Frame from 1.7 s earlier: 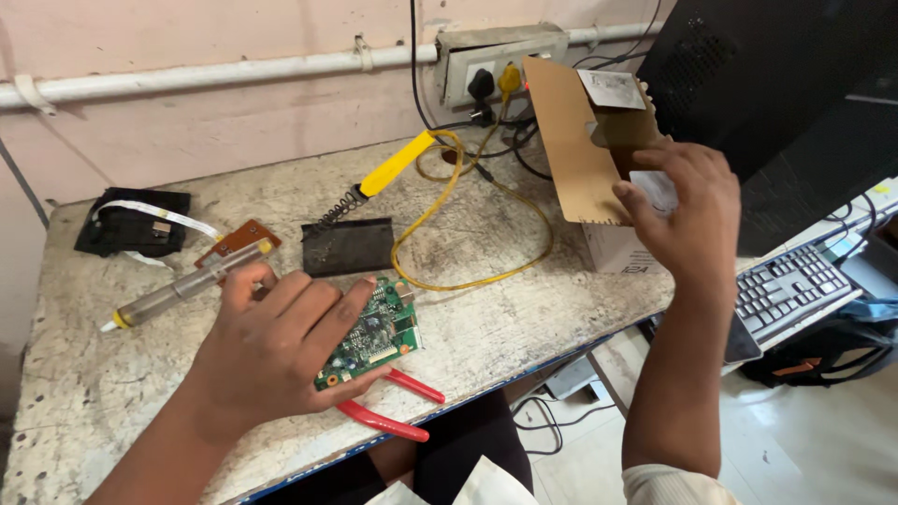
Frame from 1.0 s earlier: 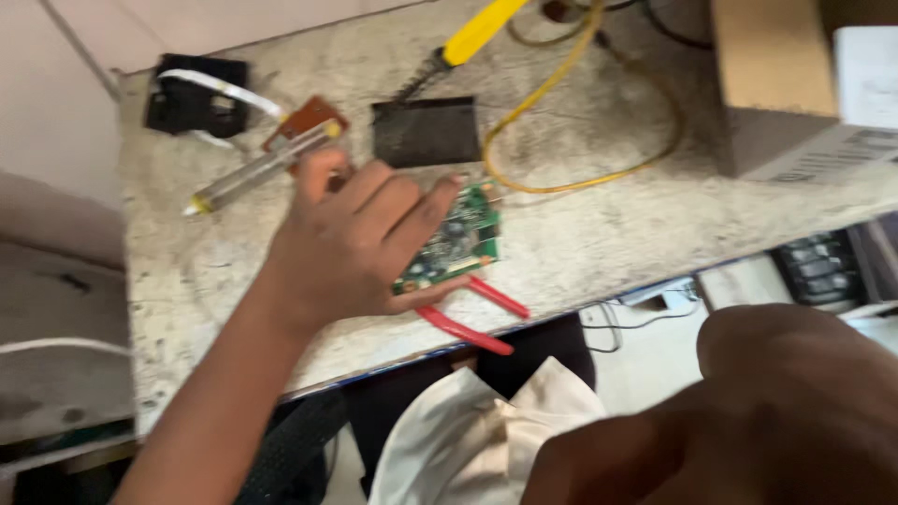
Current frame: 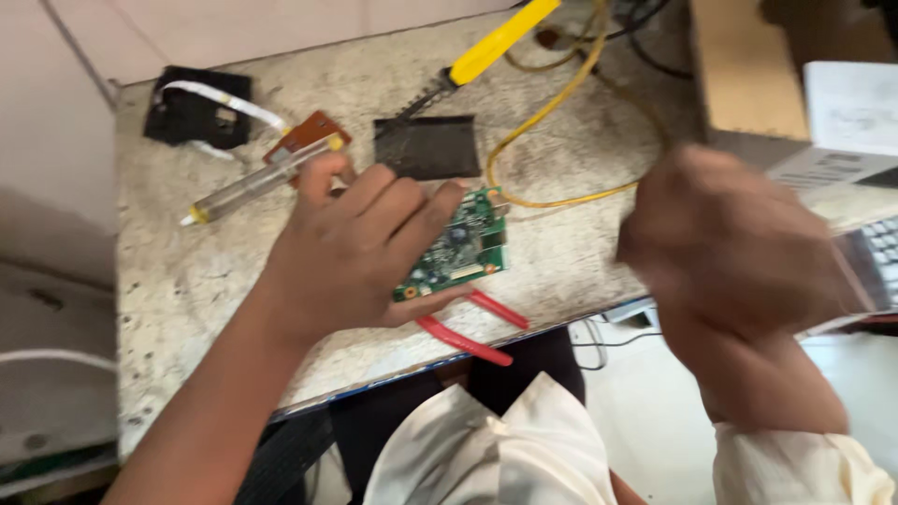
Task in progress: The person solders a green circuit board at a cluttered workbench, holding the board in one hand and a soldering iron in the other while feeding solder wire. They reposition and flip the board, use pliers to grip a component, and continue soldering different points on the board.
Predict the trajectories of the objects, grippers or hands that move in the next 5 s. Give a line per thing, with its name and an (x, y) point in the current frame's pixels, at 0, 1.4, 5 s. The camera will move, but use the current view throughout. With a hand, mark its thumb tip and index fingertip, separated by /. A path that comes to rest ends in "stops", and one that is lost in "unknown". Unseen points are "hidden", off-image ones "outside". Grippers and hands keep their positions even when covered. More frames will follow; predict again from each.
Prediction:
green circuit board: (449, 247) (469, 258) (444, 261)
left hand: (472, 287)/(451, 188) (490, 306)/(475, 204) (450, 287)/(446, 200)
right hand: (674, 414)/(617, 262) (533, 285)/(531, 244) (545, 293)/(546, 237)

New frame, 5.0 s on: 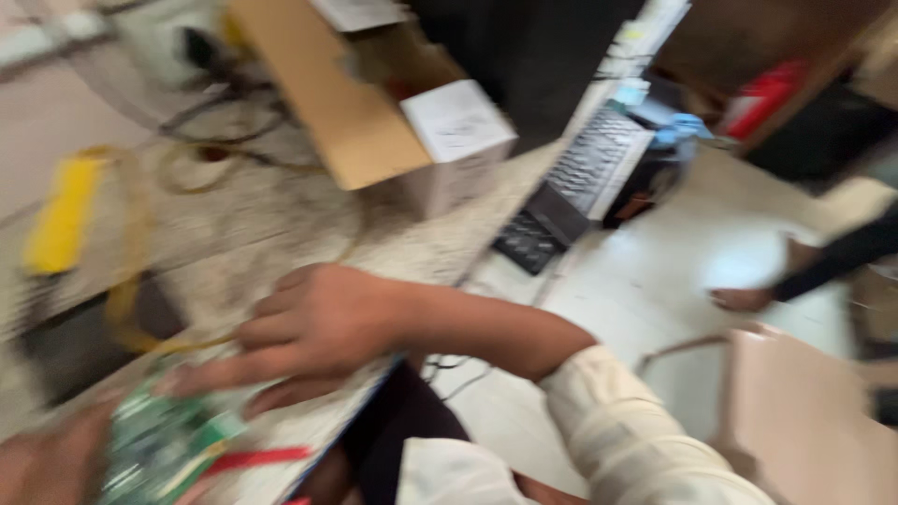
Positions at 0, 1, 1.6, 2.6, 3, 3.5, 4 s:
green circuit board: (157, 442) (127, 430) (106, 450) (83, 468) (80, 478) (83, 473) (85, 471)
left hand: (188, 461)/(114, 379) (206, 461)/(74, 384) (201, 470)/(52, 396) (184, 482)/(12, 422) (186, 488)/(16, 425) (194, 486)/outside (191, 489)/(19, 459)
right hand: (266, 413)/(197, 378) (198, 359)/(175, 329) (193, 354)/(158, 330) (234, 448)/(185, 386) (222, 432)/(181, 397) (210, 426)/(214, 391) (212, 426)/(200, 393)

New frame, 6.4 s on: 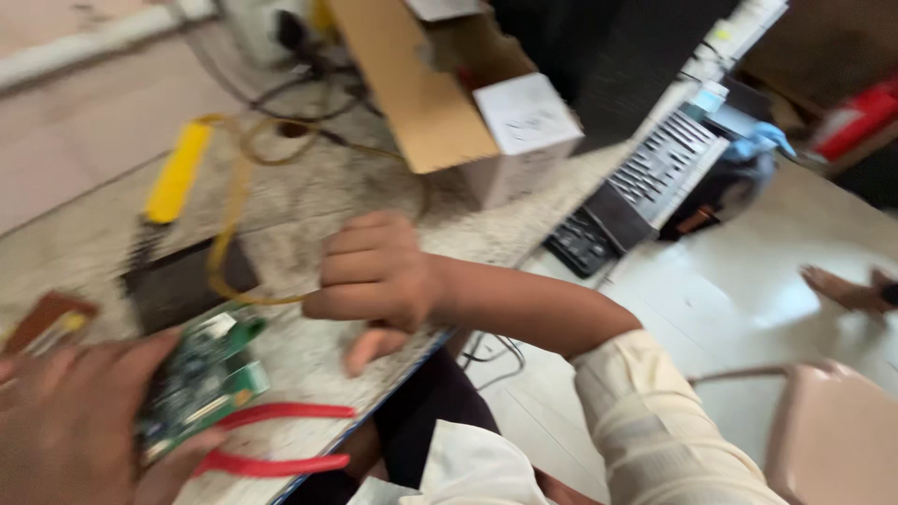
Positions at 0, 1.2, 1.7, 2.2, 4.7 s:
green circuit board: (196, 382) hidden hidden (168, 471) hidden
right hand: (345, 384)/(302, 308) outside outside (579, 120)/(624, 72) (296, 403)/(229, 464)

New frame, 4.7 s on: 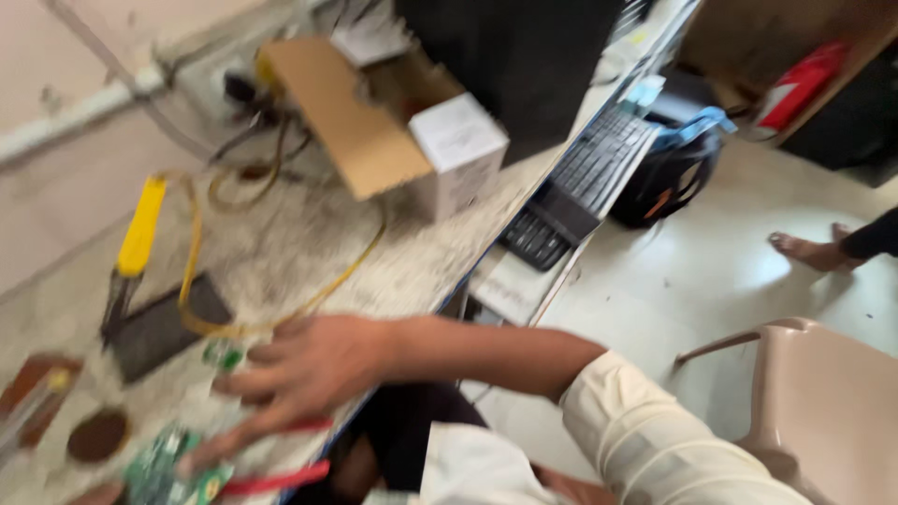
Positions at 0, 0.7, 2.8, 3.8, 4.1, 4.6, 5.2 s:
green circuit board: hidden (157, 488) (173, 418) outside outside outside outside
black tweezers: hidden hidden hidden (151, 331) (132, 336) (116, 315) (157, 291)
right hand: (275, 404)/(216, 460) (264, 341)/(256, 329) (425, 274)/(401, 239) (204, 342)/(181, 309) (184, 348)/(155, 317) (146, 302)/(127, 295) (146, 294)/(158, 273)

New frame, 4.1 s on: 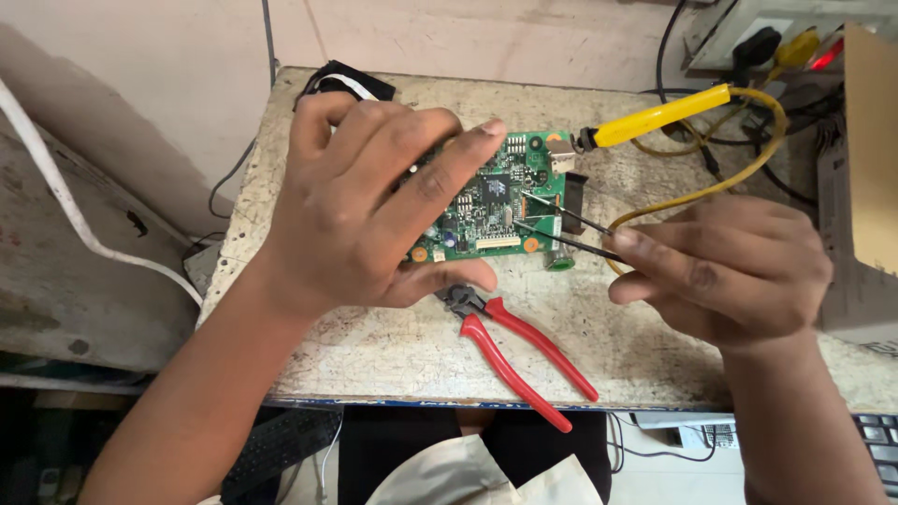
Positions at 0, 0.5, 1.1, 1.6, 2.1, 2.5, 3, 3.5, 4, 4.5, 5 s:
green circuit board: (485, 196) (488, 190) (512, 215) (543, 221) (547, 243) (540, 257) (506, 217) (485, 221) (485, 219) (496, 225) (502, 230)
black tweezers: (586, 236) (595, 207) (666, 227) (654, 230) (651, 234) (637, 238) (591, 254) (552, 269) (548, 265) (543, 285) (536, 298)
left hand: (499, 294)/(496, 128) (499, 286)/(500, 136) (489, 274)/(534, 172) (479, 208)/(562, 234) (494, 230)/(549, 272) (507, 245)/(564, 229) (535, 229)/(558, 170) (547, 267)/(550, 174) (546, 257)/(545, 175) (531, 248)/(554, 181) (543, 252)/(554, 178)
right hand: (611, 287)/(624, 241) (621, 218)/(634, 204) (664, 225)/(678, 211) (614, 234)/(656, 207) (619, 236)/(652, 226) (605, 251)/(629, 237) (595, 256)/(595, 240) (533, 279)/(535, 283) (524, 293)/(536, 277) (544, 283)/(519, 296) (543, 282)/(528, 315)

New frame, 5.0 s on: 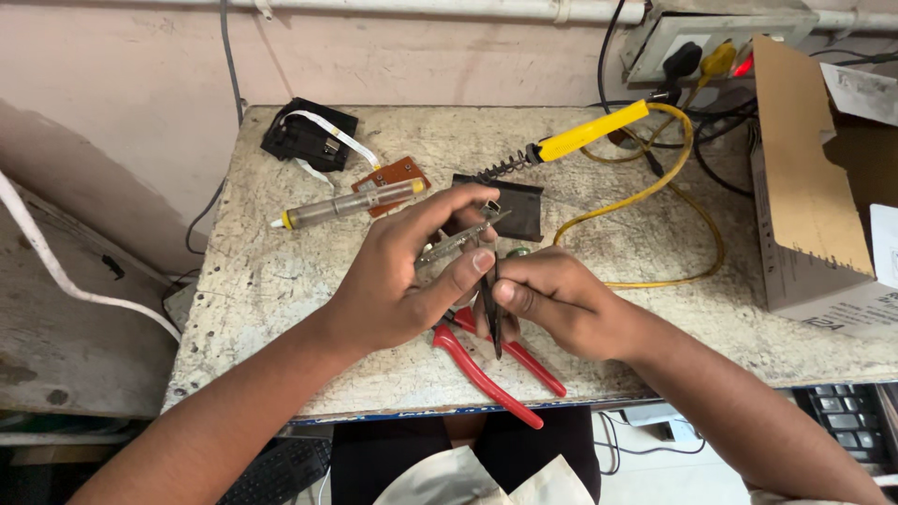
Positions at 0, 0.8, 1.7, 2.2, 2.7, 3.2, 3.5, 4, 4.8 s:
green circuit board: (452, 244) (449, 237) (460, 261) (460, 286) (459, 289) (469, 311) (469, 319) stops
black tweezers: (492, 302) (488, 301) (474, 313) hidden hidden hidden hidden hidden hidden
yellow soldering iron: (582, 135) (582, 135) (582, 135) (582, 135) (582, 135) (582, 135) (582, 135) (577, 135) (632, 110)
left hand: (487, 260)/(493, 195) (485, 263)/(486, 196) (480, 283)/(478, 221) (471, 288)/(471, 230) (462, 247)/(468, 237) (465, 257)/(469, 249) (466, 264)/(468, 254) stops
right hand: (496, 287)/(488, 319) (493, 286)/(484, 313) (485, 302)/(486, 310) (492, 326)/(484, 314) (547, 263)/(545, 263) (600, 167)/(632, 180) (554, 182)/(561, 158) (550, 161)/(589, 110) (611, 115)/(626, 84)

